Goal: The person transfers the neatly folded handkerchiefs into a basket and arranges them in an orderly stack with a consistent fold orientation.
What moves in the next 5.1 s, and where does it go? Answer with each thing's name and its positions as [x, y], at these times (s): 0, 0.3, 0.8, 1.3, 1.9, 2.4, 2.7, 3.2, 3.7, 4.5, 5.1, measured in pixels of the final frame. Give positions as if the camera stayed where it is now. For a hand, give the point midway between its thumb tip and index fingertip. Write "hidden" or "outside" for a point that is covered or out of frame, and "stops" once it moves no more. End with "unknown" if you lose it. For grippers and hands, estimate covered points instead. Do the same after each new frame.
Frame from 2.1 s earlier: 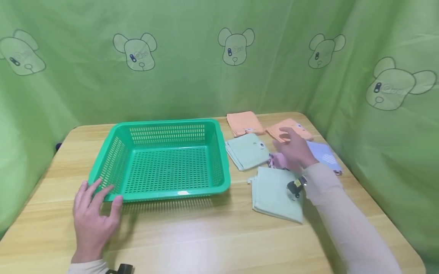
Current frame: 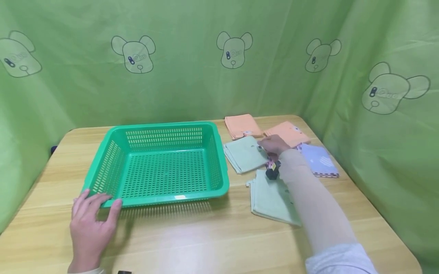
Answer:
folded light green handkerchief: [245, 154] [245, 154] [245, 154] [245, 154] [245, 152] [246, 152] [246, 151] [246, 150] [246, 147] [245, 144] [243, 139]
right hand: [270, 145] [269, 145] [269, 148] [266, 149] [265, 144] [267, 142] [267, 142] [264, 138] [263, 135] [261, 131] [259, 128]

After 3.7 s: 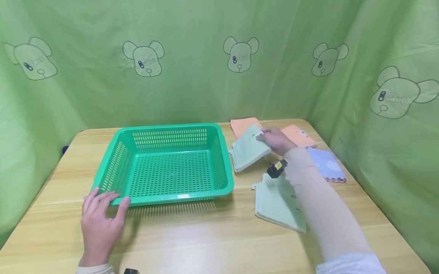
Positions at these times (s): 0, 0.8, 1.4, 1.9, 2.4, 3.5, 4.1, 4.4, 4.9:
folded light green handkerchief: [250, 148] [248, 145] [247, 140] [246, 140] hidden [245, 134] [245, 130] [246, 127] [246, 123]
right hand: [266, 137] [265, 133] [263, 129] [264, 127] unknown

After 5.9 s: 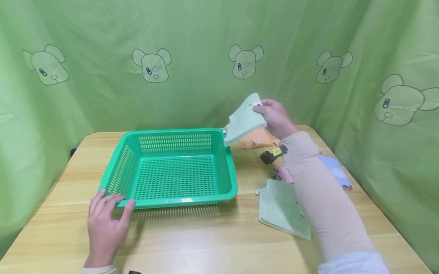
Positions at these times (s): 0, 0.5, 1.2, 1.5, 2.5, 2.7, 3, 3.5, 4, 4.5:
folded light green handkerchief: [245, 120] [239, 120] [230, 125] [224, 127] [210, 135] [208, 135] [202, 137] [195, 140] [189, 141] [186, 148]
right hand: [264, 106] [258, 107] [248, 110] [242, 112] [228, 120] [225, 120] [220, 121] [213, 124] [208, 126] [204, 132]

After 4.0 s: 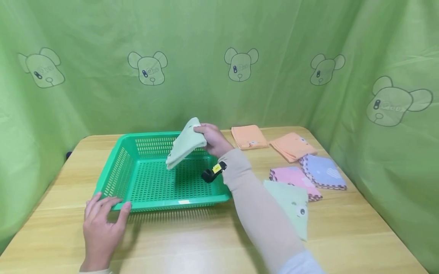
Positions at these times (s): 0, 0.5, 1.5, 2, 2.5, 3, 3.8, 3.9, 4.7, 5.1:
folded light green handkerchief: [186, 143] [183, 150] [177, 160] [174, 162] [172, 162] [171, 167] [172, 175] stops
right hand: [204, 128] [200, 134] [194, 147] [192, 151] [191, 152] [187, 157] [195, 166] [196, 167] [201, 166] [205, 162]

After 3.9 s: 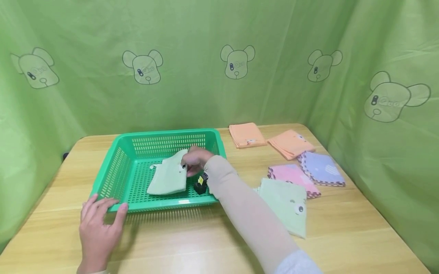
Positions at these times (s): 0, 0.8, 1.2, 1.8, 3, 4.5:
right hand: [193, 166] [199, 165] [202, 161] [205, 156] [200, 136] [260, 127]

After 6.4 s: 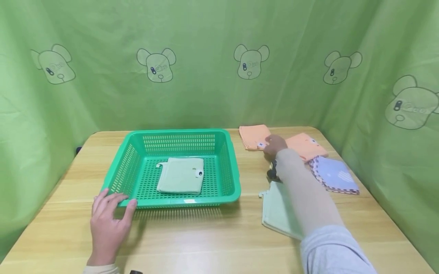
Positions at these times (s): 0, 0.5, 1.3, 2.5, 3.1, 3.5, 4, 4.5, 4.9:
folded orange handkerchief: hidden hidden [254, 144] [255, 141] [255, 137] [254, 134] [253, 130] [252, 125] [254, 120]

